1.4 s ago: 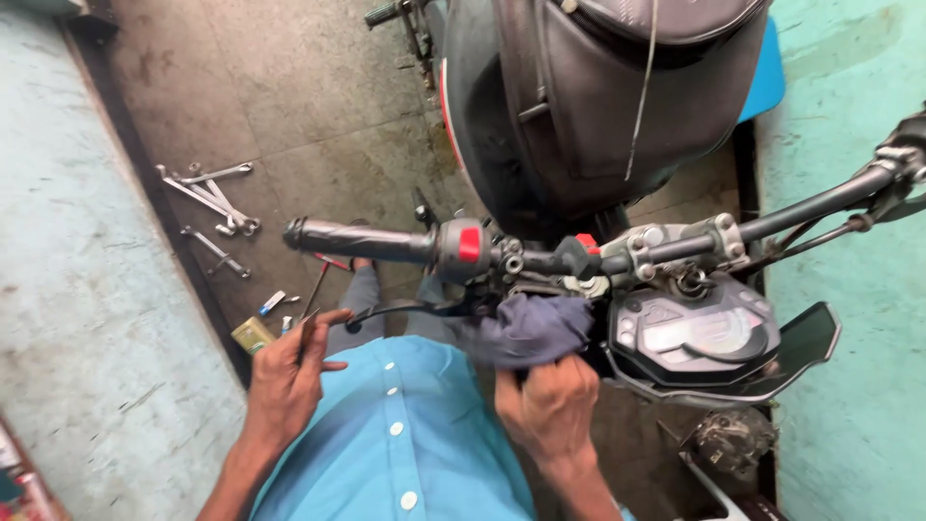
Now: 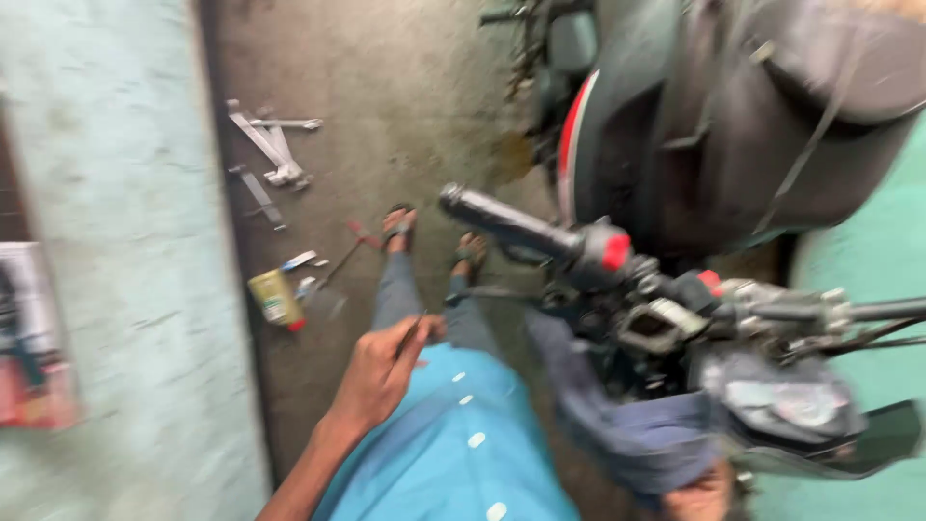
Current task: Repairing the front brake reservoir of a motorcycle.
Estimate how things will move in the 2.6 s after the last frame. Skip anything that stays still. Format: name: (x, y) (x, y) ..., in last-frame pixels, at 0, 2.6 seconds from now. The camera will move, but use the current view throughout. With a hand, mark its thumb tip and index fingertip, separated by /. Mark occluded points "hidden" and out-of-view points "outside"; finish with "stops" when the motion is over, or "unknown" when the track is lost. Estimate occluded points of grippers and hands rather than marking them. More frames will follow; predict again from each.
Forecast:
dark blue-grey cloth rag: (637, 427) (202, 460)
left hand: (423, 340)/(436, 328) (252, 474)/(234, 478)
right hand: outside/(670, 505) (100, 317)/(100, 312)

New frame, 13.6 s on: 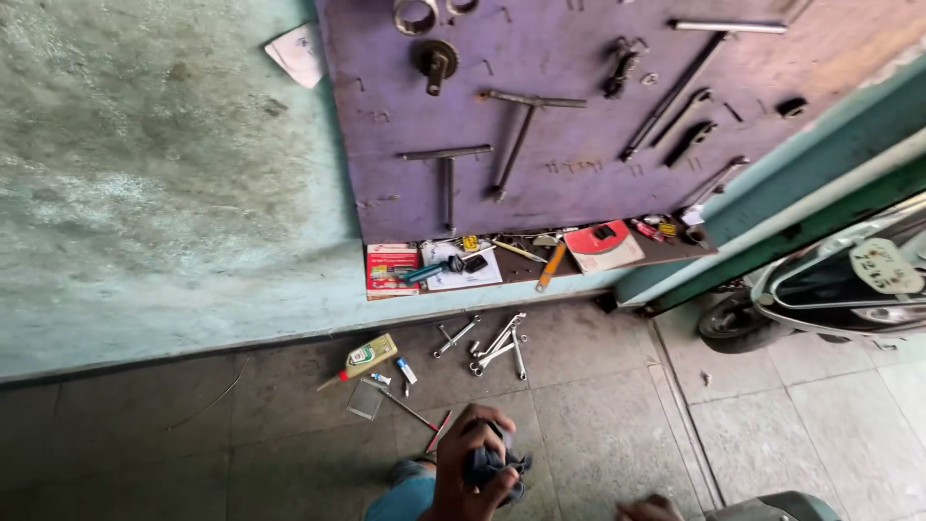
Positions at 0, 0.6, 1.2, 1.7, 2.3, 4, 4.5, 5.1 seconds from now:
dark blue-grey cloth rag: (489, 463) (473, 416) (418, 426) (395, 447) (371, 464) hidden (434, 453) (557, 504)
thin metal wire: (211, 402) (211, 402) (211, 402) (211, 402) (211, 402) hidden hidden (549, 508)
left hand: (519, 472)/(499, 453) (502, 443)/(481, 386) (442, 421)/(416, 390) (419, 443)/(396, 431) (380, 493)/(386, 436) unknown
right hand: (611, 498)/(617, 494) (518, 476)/(501, 443) (465, 444)/(456, 428) (454, 470)/(446, 444) (462, 503)/(447, 461) (477, 345)/(477, 319) (525, 460)/(517, 459) outside

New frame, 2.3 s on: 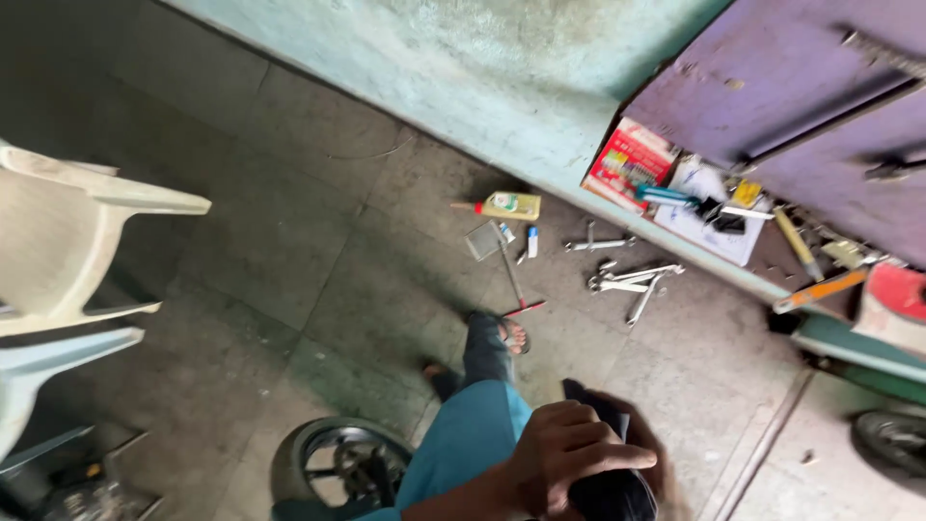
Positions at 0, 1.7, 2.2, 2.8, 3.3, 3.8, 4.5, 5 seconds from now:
dark blue-grey cloth rag: (608, 470) hidden (618, 445) outside outside outside hidden hidden
thin metal wire: (369, 156) hidden hidden outside outside outside outside outside
right hand: (604, 498)/(605, 442) (673, 324)/(694, 298) (654, 471)/(642, 459) outside outside outside outside outside

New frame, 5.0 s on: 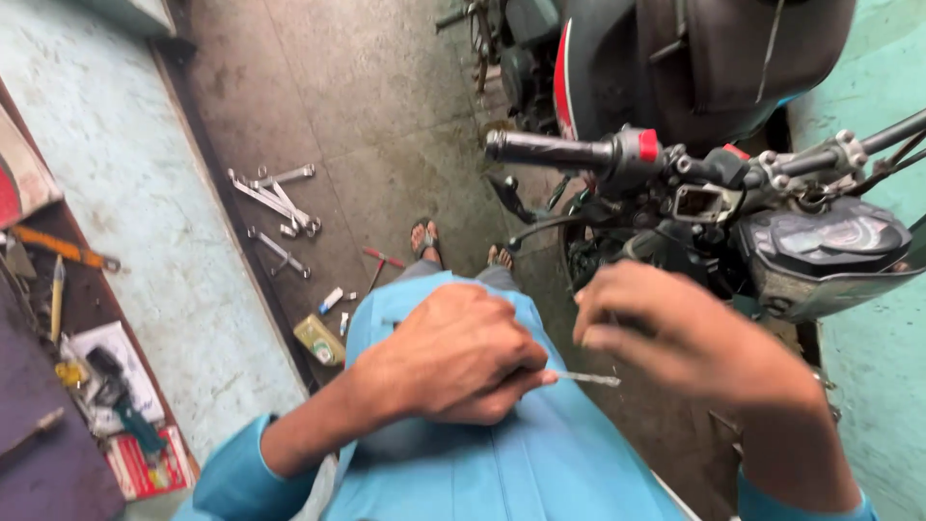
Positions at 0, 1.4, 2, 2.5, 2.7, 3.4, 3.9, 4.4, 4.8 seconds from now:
dark blue-grey cloth rag: hidden (627, 389) (643, 312) (625, 406) (621, 391) (619, 385) (623, 393) (600, 390) (597, 401)
thin metal wire: (576, 376) (700, 376) (692, 385) (677, 403) (665, 379) (687, 389) (680, 387) (662, 414) (699, 402)
left hand: (535, 379)/(491, 375) (687, 391)/(691, 374) (695, 396)/(720, 378) (691, 396)/(682, 381) (695, 385)/(681, 372) (672, 391)/(681, 370) (666, 385)/(671, 367) (618, 384)/(631, 374) (670, 428)/(698, 374)
right hand: (600, 344)/(598, 330) (663, 376)/(692, 361) (657, 417)/(694, 397) (648, 386)/(683, 393) (641, 373)/(686, 375) (655, 377)/(695, 381) (658, 369)/(692, 384) (636, 400)/(664, 402) (680, 410)/(704, 406)

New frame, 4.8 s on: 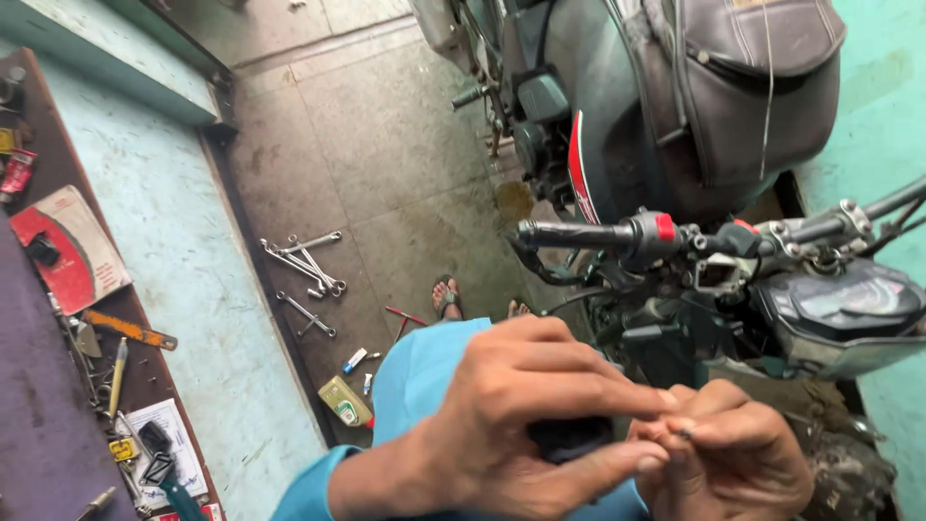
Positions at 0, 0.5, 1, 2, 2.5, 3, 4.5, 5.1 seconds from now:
dark blue-grey cloth rag: (572, 437) (584, 426) (588, 418) (551, 413) (572, 397) (570, 389) hidden (571, 388)
thin metal wire: (681, 431) (646, 391) (638, 384) (642, 393) (655, 383) (663, 384) hidden (627, 439)
left hand: (641, 459)/(658, 406) (649, 423)/(656, 399) (637, 402)/(643, 394) (605, 390)/(635, 336) (636, 410)/(636, 390) (635, 385)/(633, 382) (549, 417)/(542, 392) (618, 429)/(641, 426)
right hand: (664, 441)/(686, 435) (628, 402)/(637, 394) (628, 400)/(651, 376) (652, 410)/(634, 401) (642, 397)/(635, 398) (654, 402)/(645, 394) (598, 406)/(590, 408) (644, 430)/(627, 431)

